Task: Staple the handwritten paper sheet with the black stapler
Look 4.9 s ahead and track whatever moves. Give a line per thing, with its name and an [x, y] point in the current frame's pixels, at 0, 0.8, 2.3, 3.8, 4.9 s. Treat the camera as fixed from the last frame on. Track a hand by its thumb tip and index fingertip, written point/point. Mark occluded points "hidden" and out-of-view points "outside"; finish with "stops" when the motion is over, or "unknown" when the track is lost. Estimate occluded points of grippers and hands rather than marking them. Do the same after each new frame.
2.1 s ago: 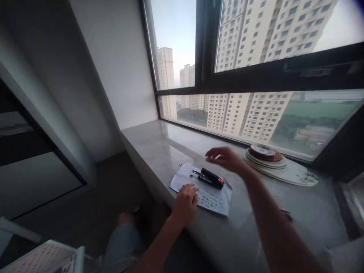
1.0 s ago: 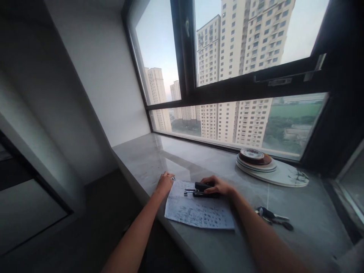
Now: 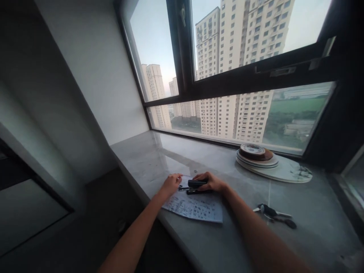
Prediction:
black stapler: [197, 187] [196, 187] [197, 186] [204, 190] [206, 171]
handwritten paper sheet: [192, 201] [192, 201] [192, 201] [192, 201] [182, 196]
left hand: [181, 177]/[184, 175] [181, 170]/[179, 170] [185, 190]/[186, 188] [197, 175]/[199, 171] [192, 191]/[194, 187]
right hand: [199, 191]/[193, 186] [198, 191]/[192, 186] [198, 190]/[193, 184] [209, 193]/[202, 186] [204, 168]/[205, 166]

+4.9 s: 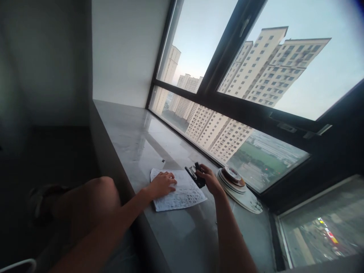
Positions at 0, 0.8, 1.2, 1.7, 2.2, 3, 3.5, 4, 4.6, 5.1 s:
black stapler: [196, 175] [207, 199] [203, 201] [202, 201] [207, 204] [216, 186] [179, 181] [177, 181] [174, 171] [176, 169]
handwritten paper sheet: [178, 190] [165, 183] [166, 184] [165, 185] [164, 186] [179, 187] [182, 192] [188, 191] stops
left hand: [174, 187]/[176, 183] [183, 200]/[180, 186] [179, 205]/[190, 196] [181, 214]/[192, 202] [182, 216]/[193, 204] [175, 203]/[187, 198] [174, 206]/[186, 209] [169, 163]/[171, 165] [168, 159]/[169, 158] [165, 158]/[165, 160]
right hand: [196, 171]/[196, 170] [205, 201]/[199, 195] [199, 201]/[197, 199] [187, 181]/[192, 189] [191, 184]/[190, 184] [214, 189]/[211, 184] [182, 177]/[180, 180] [184, 173]/[181, 173] [177, 177]/[172, 168] [179, 175]/[174, 167]

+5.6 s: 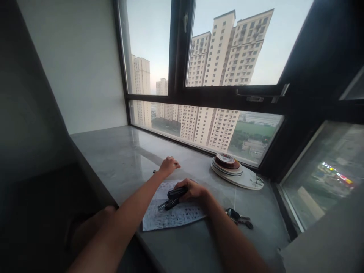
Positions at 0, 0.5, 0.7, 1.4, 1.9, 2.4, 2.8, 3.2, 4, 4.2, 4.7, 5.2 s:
black stapler: [176, 197] [174, 193] [170, 191] [170, 185] [171, 186] [170, 185] [170, 185] [170, 185] [170, 185] [170, 186] [168, 189] [179, 173]
small strip of staples: [155, 171] [154, 172] [154, 173] [153, 174] [155, 179] [156, 177] [157, 181] [157, 181] hidden hidden hidden hidden
left hand: [181, 165]/[178, 166] [168, 162]/[169, 160] [156, 172]/[160, 171] [157, 173]/[155, 172] [157, 180]/[156, 175] [158, 181]/[157, 176] [159, 183]/[159, 180] [159, 183]/[159, 179] [159, 188]/[159, 186] [157, 190]/[159, 188] [158, 189]/[161, 181] [162, 184]/[165, 181]
right hand: [182, 203]/[175, 195] [179, 199]/[174, 193] [175, 197]/[170, 190] [173, 191]/[170, 186] [174, 191]/[170, 185] [173, 190]/[171, 184] [173, 190]/[171, 184] [173, 190]/[170, 185] [173, 191]/[170, 184] [173, 191]/[170, 185] [172, 195]/[169, 188] [178, 178]/[179, 175]

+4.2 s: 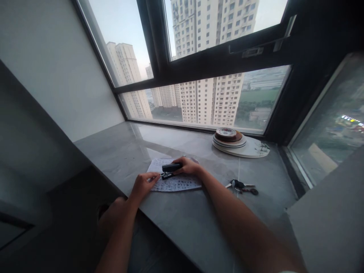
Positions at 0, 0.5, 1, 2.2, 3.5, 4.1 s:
black stapler: [171, 171] [169, 174] [176, 158] [195, 198] [192, 194] [191, 194]
handwritten paper sheet: [173, 177] [173, 177] [173, 177] [146, 182] [152, 177] [153, 176]
left hand: [159, 176]/[161, 175] [160, 176]/[161, 168] [162, 170]/[166, 167] [180, 195]/[184, 196] [180, 199]/[186, 200] [180, 197]/[186, 198]
right hand: [174, 174]/[171, 169] [173, 178]/[170, 172] [176, 162]/[177, 159] [192, 195]/[192, 188] [192, 193]/[192, 181] [191, 194]/[190, 182]

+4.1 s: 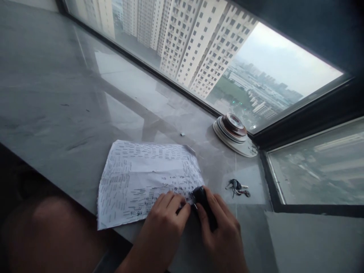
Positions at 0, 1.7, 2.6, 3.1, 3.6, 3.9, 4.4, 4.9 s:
black stapler: [204, 207] [227, 192] [198, 188] [194, 196] [188, 205] [185, 212] [182, 216] [190, 211]
handwritten paper sheet: [148, 182] [157, 192] [148, 201] stops
left hand: [184, 208]/[191, 209] [185, 221]/[193, 227] [140, 139]/[144, 131] [164, 164]/[170, 154] [154, 176]/[165, 173] [154, 177]/[166, 175] [149, 176]/[165, 175] [151, 176]/[169, 176]
right hand: [202, 206]/[202, 187] [226, 192]/[233, 176] [197, 191]/[204, 174] unknown

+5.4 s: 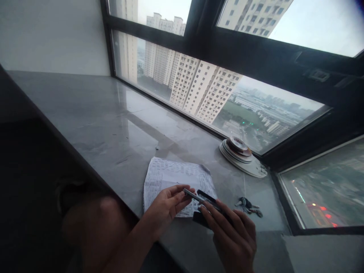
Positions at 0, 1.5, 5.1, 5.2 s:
black stapler: [208, 210] [207, 207] [233, 256] [233, 256]
small strip of staples: hidden [182, 170] [149, 164] [154, 168]
left hand: [188, 191]/[190, 187] [180, 171]/[185, 167] [152, 170]/[151, 158] [155, 172]/[155, 161]
right hand: [217, 221]/[202, 210] [219, 218]/[204, 206] [233, 266]/[220, 244] [226, 222]/[217, 209]

